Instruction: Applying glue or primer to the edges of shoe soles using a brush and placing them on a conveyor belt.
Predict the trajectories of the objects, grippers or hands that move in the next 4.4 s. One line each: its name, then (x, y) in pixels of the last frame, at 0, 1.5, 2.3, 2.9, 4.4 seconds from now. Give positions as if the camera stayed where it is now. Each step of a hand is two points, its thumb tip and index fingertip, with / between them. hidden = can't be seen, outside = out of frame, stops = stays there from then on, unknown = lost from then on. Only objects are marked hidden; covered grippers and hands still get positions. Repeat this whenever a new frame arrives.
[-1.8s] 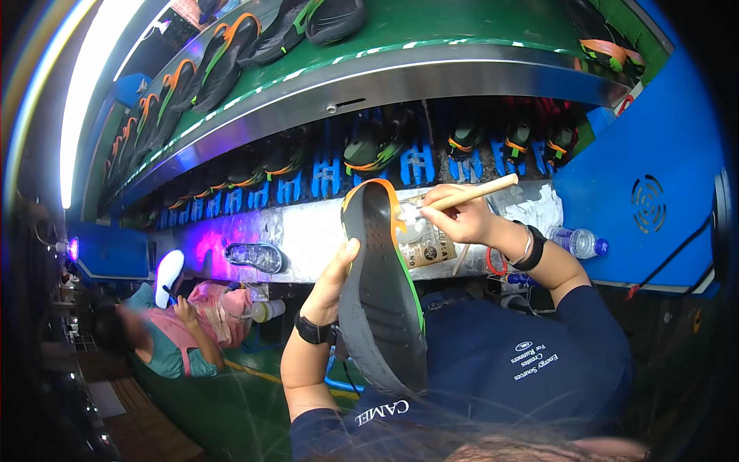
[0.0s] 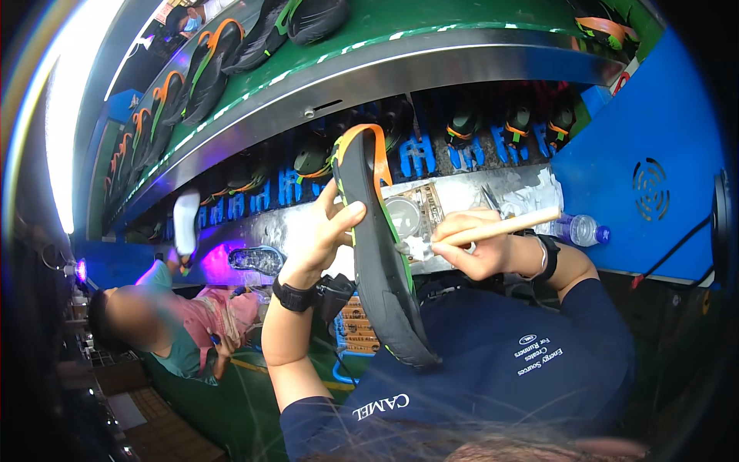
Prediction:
wooden-handled glue brush: (485, 232) (647, 253) (632, 220) (580, 191) (462, 213)
black sole with orange heel: (316, 17) hidden (312, 1) (286, 71) (314, 196)
left hand: (360, 208)/(355, 173) outside outside (268, 86)/(271, 68) (349, 248)/(321, 205)
right hand: (439, 246)/(440, 243) (635, 247)/(633, 233) (619, 214)/(615, 202) (543, 193)/(544, 185) (423, 235)/(419, 228)

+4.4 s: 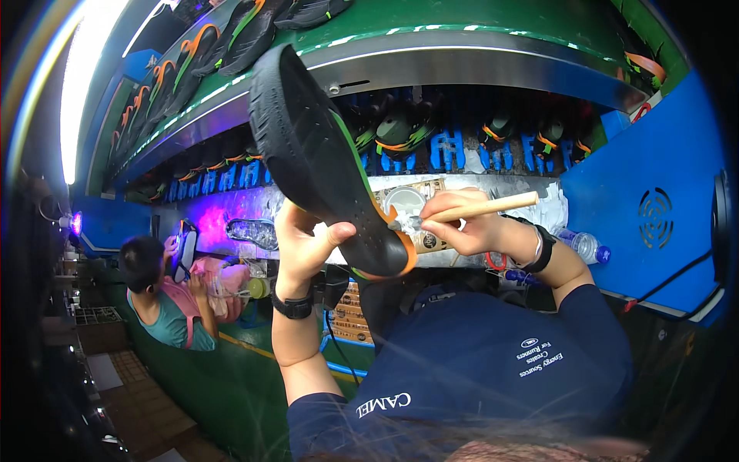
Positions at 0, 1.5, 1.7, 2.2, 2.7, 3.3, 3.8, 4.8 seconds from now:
wooden-handled glue brush: (471, 210) (494, 195) (480, 203) (494, 149) (483, 208) (659, 292) (640, 278) (618, 263)
black sole with orange heel: (327, 171) (350, 155) (358, 157) (391, 182) (387, 166) (501, 59) (611, 36) (611, 36)
black sole with orange heel: (312, 10) (312, 10) (312, 10) (312, 10) (312, 10) (312, 10) (328, 4) (359, 40)
left hand: (355, 229)/(331, 181) (360, 194)/(344, 152) (364, 194)/(352, 152) (396, 216)/(384, 165) (394, 200)/(376, 152) (488, 3)/(526, 30) outside (442, 21)/outside
right hand: (429, 227)/(427, 219) (449, 209)/(447, 203) (438, 214)/(436, 211) (449, 148)/(451, 146) (440, 202)/(445, 200) (649, 290)/(650, 273) (632, 271)/(631, 262) (600, 249)/(602, 240)

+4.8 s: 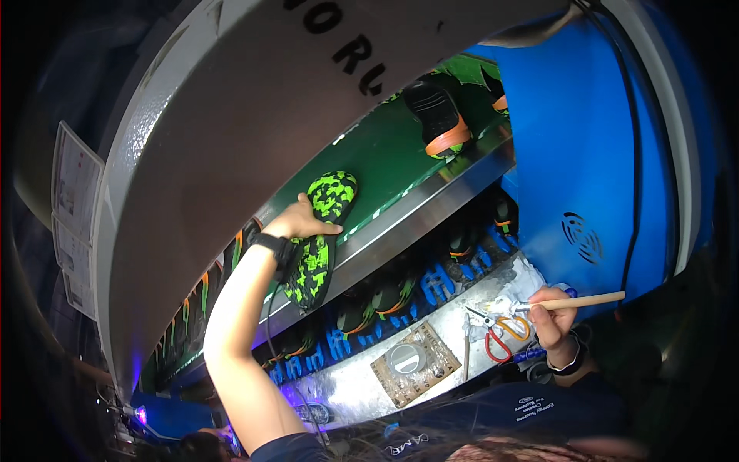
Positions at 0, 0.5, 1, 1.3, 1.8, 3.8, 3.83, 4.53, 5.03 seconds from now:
wooden-handled glue brush: (560, 304) (447, 321) (421, 337) (420, 326) (402, 342) (419, 375) (421, 377) (479, 307) (584, 305)
black sole with orange heel: (319, 239) (327, 350) (381, 435) (386, 427) (405, 428) (407, 391) (407, 390) (347, 354) hidden
left hand: (338, 232)/(299, 204) (284, 335)/(303, 319) (350, 418)/(369, 403) (344, 407)/(367, 395) (346, 396)/(371, 387) (348, 371)/(351, 356) (348, 371)/(351, 356) (279, 338)/(309, 329) (354, 123)/(342, 127)
right hand: (534, 310)/(532, 301) (429, 335)/(431, 332) (417, 347)/(418, 345) (405, 346)/(405, 343) (384, 356)/(382, 355) (400, 400)/(399, 398) (401, 404)/(400, 403) (466, 314)/(462, 304) (567, 309)/(564, 298)

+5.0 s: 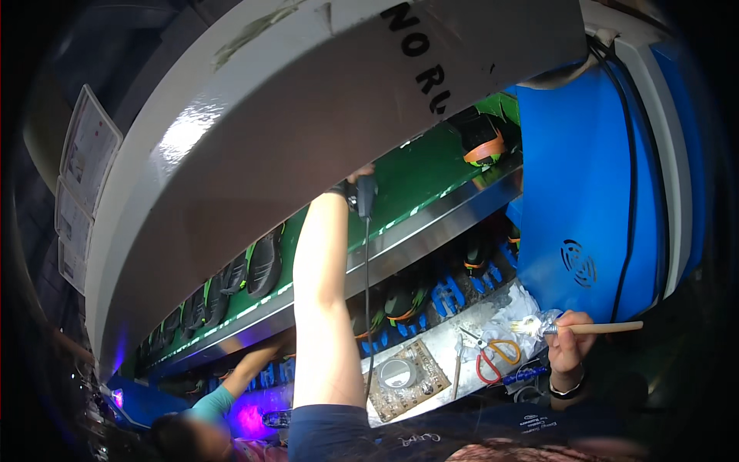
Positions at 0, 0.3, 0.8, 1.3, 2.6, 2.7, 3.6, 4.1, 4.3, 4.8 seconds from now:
wooden-handled glue brush: (581, 328) (563, 310) (545, 313) (500, 323) (405, 358) (402, 360) (411, 344) (418, 340) (421, 351) (413, 338)
black sole with orange heel: (264, 263) (264, 263) (245, 251) (246, 279) (306, 378) (310, 376) (290, 376) (300, 370) (307, 367) (315, 355)
left hand: (376, 137)/(362, 139) (317, 235)/(285, 232) (235, 262)/(190, 258) (252, 279)/(237, 270) (328, 404)/(312, 379) (332, 404)/(316, 378) (346, 409)/(332, 389) (350, 404)/(338, 387) (350, 400)/(339, 384) (339, 382)/(318, 354)
right hand: (564, 331)/(562, 321) (545, 314)/(542, 308) (527, 319)/(524, 312) (471, 336)/(471, 331) (394, 385)/(388, 381) (387, 385)/(381, 381) (393, 370)/(390, 366) (398, 365)/(397, 362) (399, 377)/(398, 375) (395, 362)/(392, 358)

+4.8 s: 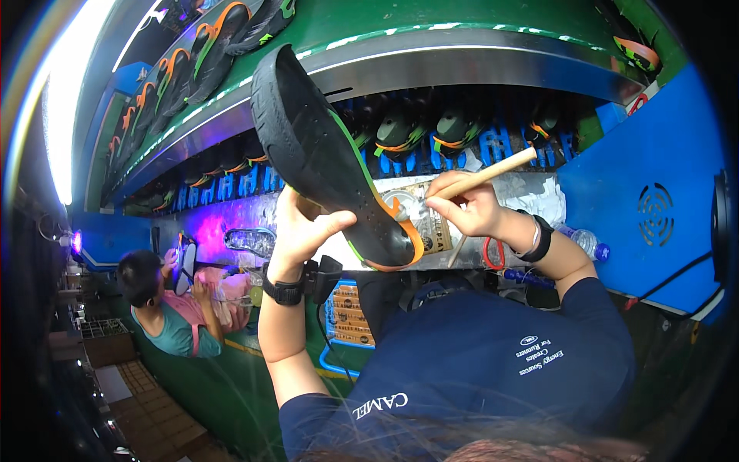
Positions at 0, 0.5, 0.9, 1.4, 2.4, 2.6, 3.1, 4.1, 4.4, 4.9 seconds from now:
wooden-handled glue brush: (470, 181) (467, 200) (471, 175) (480, 166) (657, 330) (644, 306) (625, 273) (581, 242) (455, 195) (439, 194)
black sole with orange heel: (329, 164) (340, 174) (367, 189) (383, 201) outside (609, 23) stops
black sole with orange heel: (262, 27) (262, 27) (262, 27) (262, 27) (262, 27) (262, 27) (278, 23) (286, 62) (272, 236) (336, 300)
left hand: (354, 216)/(329, 164) (351, 208)/(335, 163) (376, 224)/(364, 173) (392, 235)/(383, 184) outside outside (267, 25)/(254, 35) outside/(315, 11) (255, 188)/(306, 183) (313, 264)/(346, 268)
right hand: (432, 206)/(431, 199) (427, 222)/(425, 217) (422, 182)/(424, 181) (429, 165)/(431, 162) (650, 337)/(653, 313) (635, 303)/(634, 284) (612, 267)/(613, 253) (539, 235)/(543, 228) (439, 201)/(440, 197) (424, 202)/(426, 200)

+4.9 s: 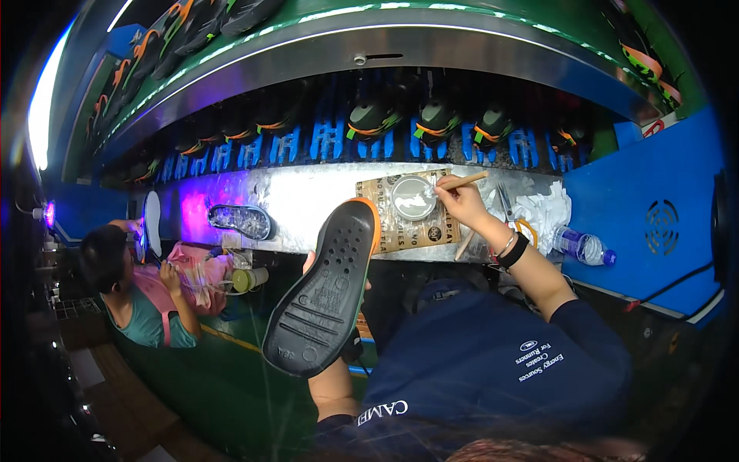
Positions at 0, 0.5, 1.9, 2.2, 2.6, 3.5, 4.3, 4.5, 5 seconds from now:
wooden-handled glue brush: (454, 184) (469, 194) (486, 195) (477, 171) (487, 194) (500, 169) (639, 277) (635, 264) (621, 235)
black sole with orange heel: (326, 289) (351, 290) (370, 277) (376, 271) (380, 255) (368, 247) hidden hidden hidden
black sole with orange heel: (249, 14) (249, 14) (249, 14) (249, 14) (249, 14) (249, 14) (249, 14) (249, 14) (265, 2)
left hand: (320, 250)/(360, 257) (352, 238)/(392, 247) (364, 215)/(386, 205) (377, 209)/(390, 196) (390, 191)/(391, 170) (391, 190)/(396, 166) outside (574, 1)/outside (293, 5)/(221, 11)
right hand: (438, 191)/(439, 188) (435, 203)/(433, 194) (448, 212)/(445, 206) (442, 180)/(442, 176) (442, 217)/(442, 217) (461, 172)/(463, 165) (630, 272)/(626, 259) (628, 257)/(623, 247) (614, 231)/(608, 222)

